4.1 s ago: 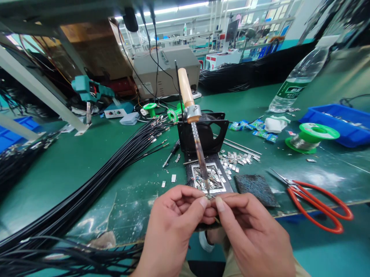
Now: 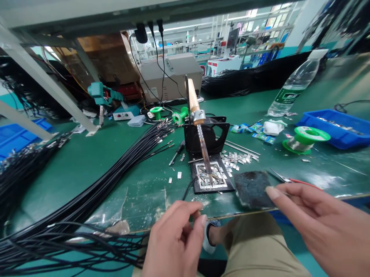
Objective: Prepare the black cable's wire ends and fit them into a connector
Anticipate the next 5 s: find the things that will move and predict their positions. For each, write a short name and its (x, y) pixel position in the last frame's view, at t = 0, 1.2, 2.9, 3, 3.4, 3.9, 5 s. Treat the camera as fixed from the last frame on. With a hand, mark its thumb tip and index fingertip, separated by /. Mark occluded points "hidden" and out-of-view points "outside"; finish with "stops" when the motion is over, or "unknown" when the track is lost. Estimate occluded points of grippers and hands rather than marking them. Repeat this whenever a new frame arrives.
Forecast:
black cable with small connector end: (190, 189) (189, 188) (201, 211) (212, 213) (212, 207) (209, 199) (211, 189)
thin silver solder wire: hidden (277, 176) hidden hidden (226, 222) (224, 202) (217, 190)
left hand: (198, 213)/(204, 207) (190, 209)/(198, 208) (200, 207)/(202, 218) (210, 209)/(203, 216) (219, 205)/(205, 210) (214, 196)/(209, 200) (214, 186)/(211, 189)
right hand: (261, 191)/(261, 198) (275, 187)/(277, 191) unknown

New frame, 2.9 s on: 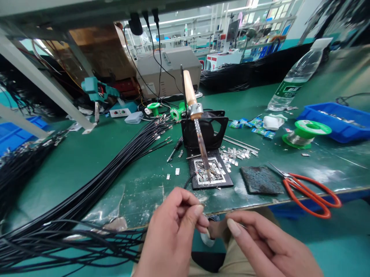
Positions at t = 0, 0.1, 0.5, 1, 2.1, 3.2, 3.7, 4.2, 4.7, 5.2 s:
black cable with small connector end: (199, 208) (210, 210) (210, 203) (207, 195) (209, 185) stops
thin silver solder wire: hidden hidden (225, 217) (223, 198) (216, 186) (215, 183) (214, 187) stops
left hand: (198, 203)/(200, 215) (208, 205)/(201, 212) (217, 201)/(203, 206) (212, 192)/(208, 196) (213, 182)/(209, 185) stops

